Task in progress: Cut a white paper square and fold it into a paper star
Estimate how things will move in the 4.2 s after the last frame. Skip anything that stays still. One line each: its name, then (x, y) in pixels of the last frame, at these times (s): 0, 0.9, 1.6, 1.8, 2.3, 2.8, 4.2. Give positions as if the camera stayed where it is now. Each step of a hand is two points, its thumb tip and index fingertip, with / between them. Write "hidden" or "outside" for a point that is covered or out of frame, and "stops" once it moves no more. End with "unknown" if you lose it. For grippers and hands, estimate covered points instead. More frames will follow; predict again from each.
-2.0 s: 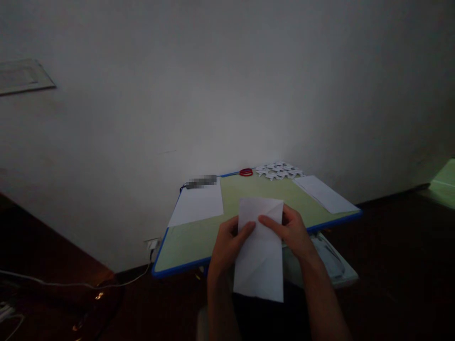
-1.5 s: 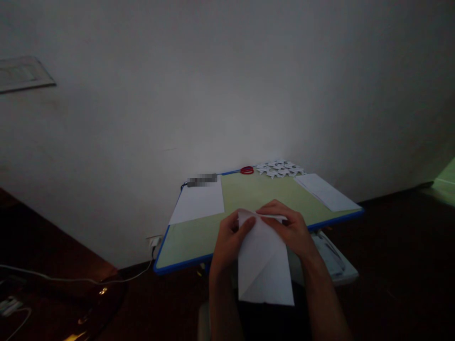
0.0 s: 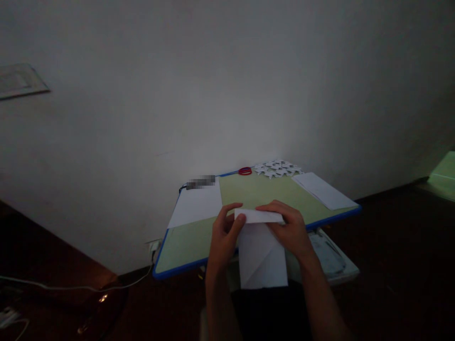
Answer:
folded white paper: (262, 247) (259, 257) (249, 239) (250, 241) (253, 238) (249, 243) (246, 236)
left hand: (245, 214)/(243, 207) (246, 217)/(243, 209) (248, 219)/(246, 216) (247, 217)/(245, 214) (252, 222)/(249, 216) (240, 216)/(245, 226) (233, 216)/(239, 213)
right hand: (261, 216)/(255, 211) (266, 222)/(254, 217) (259, 220)/(251, 205) (255, 224)/(249, 201) (256, 227)/(250, 206) (254, 241)/(244, 217) (250, 226)/(245, 209)

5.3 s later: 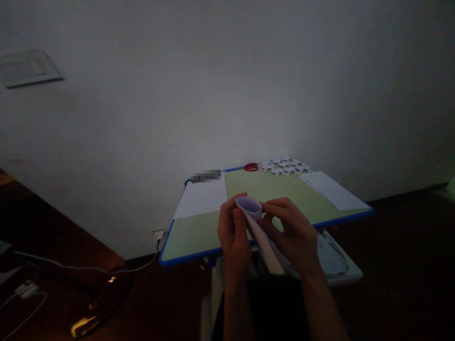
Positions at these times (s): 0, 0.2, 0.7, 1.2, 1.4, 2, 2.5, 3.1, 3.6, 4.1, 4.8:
folded white paper: (260, 233) (261, 233) (265, 229) (269, 226) (271, 233) (274, 235) (270, 238) (269, 224) (275, 224) (272, 224) (277, 232)
left hand: (237, 208)/(244, 200) (239, 208)/(245, 199) (241, 207)/(244, 198) (247, 207)/(251, 202) (247, 208)/(248, 204) (250, 212)/(250, 211) (245, 212)/(246, 212) (252, 215)/(254, 218) (257, 216)/(260, 218) (257, 218)/(260, 220) (266, 224)/(271, 229)
right hand: (260, 222)/(258, 208) (261, 220)/(260, 207) (263, 214)/(261, 200) (265, 213)/(264, 201) (266, 218)/(267, 209) (266, 220)/(266, 210) (288, 231)/(261, 212) (274, 224)/(269, 214) (274, 223)/(273, 214) (273, 226)/(271, 213) (274, 230)/(272, 224)

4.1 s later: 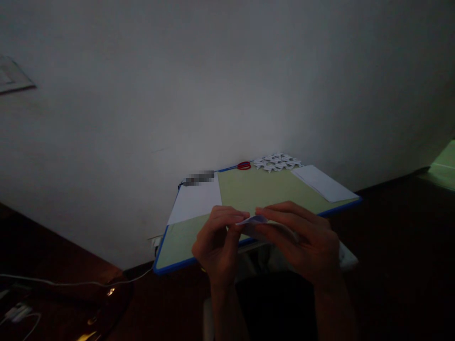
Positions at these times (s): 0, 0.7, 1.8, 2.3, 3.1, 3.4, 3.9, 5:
folded white paper: (257, 225) (263, 234) (268, 245) (268, 238) (266, 242) (266, 236) (264, 243) (259, 231)
left hand: (242, 221)/(245, 223) (253, 225)/(257, 231) (254, 228)/(261, 230) (249, 221)/(249, 224) (247, 220)/(250, 220) (250, 221)/(254, 224) (250, 220)/(254, 222) (252, 219)/(250, 203)
right hand: (259, 227)/(255, 215) (260, 231)/(257, 225) (262, 228)/(265, 227) (268, 222)/(261, 218) (263, 225)/(259, 215) (261, 222)/(261, 219) (262, 225)/(256, 220) (250, 214)/(254, 187)

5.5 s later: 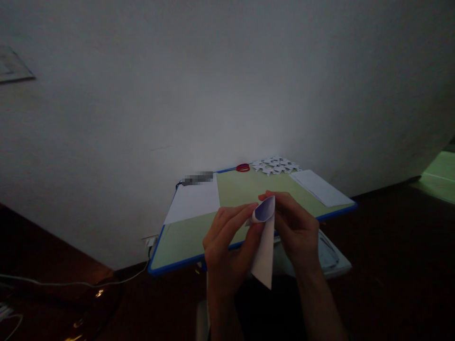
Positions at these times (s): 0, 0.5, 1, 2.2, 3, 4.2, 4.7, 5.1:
folded white paper: (264, 239) (264, 241) (262, 244) (257, 247) (253, 238) (264, 237) (274, 237) (262, 241)
left hand: (257, 224)/(260, 209) (259, 225)/(263, 207) (256, 233)/(260, 213) (257, 239)/(264, 226) (258, 242)/(257, 224) (258, 246)/(267, 247) (261, 241)/(270, 240) unknown
right hand: (267, 212)/(266, 197) (273, 213)/(275, 206) (275, 219)/(276, 216) (272, 223)/(273, 223) (276, 225)/(280, 224) (267, 241)/(272, 239) (271, 244)/(278, 225) (273, 238)/(274, 235)

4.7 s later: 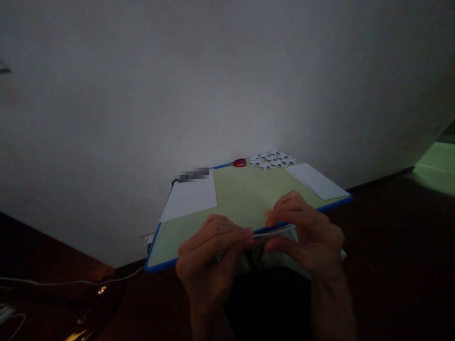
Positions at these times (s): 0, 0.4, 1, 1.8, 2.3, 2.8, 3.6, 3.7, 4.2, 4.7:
folded white paper: (264, 234) (252, 238) (248, 243) (256, 246) (280, 269) (284, 286) (270, 267) (272, 272) (266, 260) (261, 276)
right hand: (263, 241)/(268, 221) (264, 234)/(264, 232) (263, 238)/(262, 228) (259, 240)/(254, 239) (300, 242)/(294, 250) (300, 243)/(294, 257) (274, 251)/(257, 245) (275, 250)/(260, 246) (283, 237)/(271, 235) (278, 244)/(271, 247)

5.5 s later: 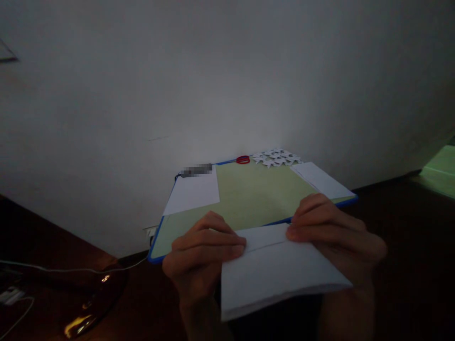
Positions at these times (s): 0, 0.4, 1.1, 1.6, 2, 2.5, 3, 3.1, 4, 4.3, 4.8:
folded white paper: (277, 267) (272, 257) (279, 215) (266, 215) (272, 229) (274, 229) (271, 210) (270, 211) (250, 224) (249, 223) (255, 212)
left hand: (238, 262)/(250, 254) (230, 251)/(235, 249) (237, 226)/(236, 223) (240, 222)/(244, 221) (257, 230)/(261, 227) (255, 220)/(256, 223) (246, 202)/(246, 221) (245, 200)/(247, 214) (215, 199)/(225, 211) (217, 199)/(225, 214) (205, 192)/(231, 193)
right hand: (295, 239)/(289, 237) (291, 227)/(297, 227) (297, 214)/(299, 210) (288, 222)/(303, 182) (278, 228)/(285, 224) (269, 232)/(277, 198) (268, 209)/(269, 208) (267, 206)/(268, 207) (247, 221)/(252, 228) (247, 220)/(251, 225) (258, 213)/(249, 214)

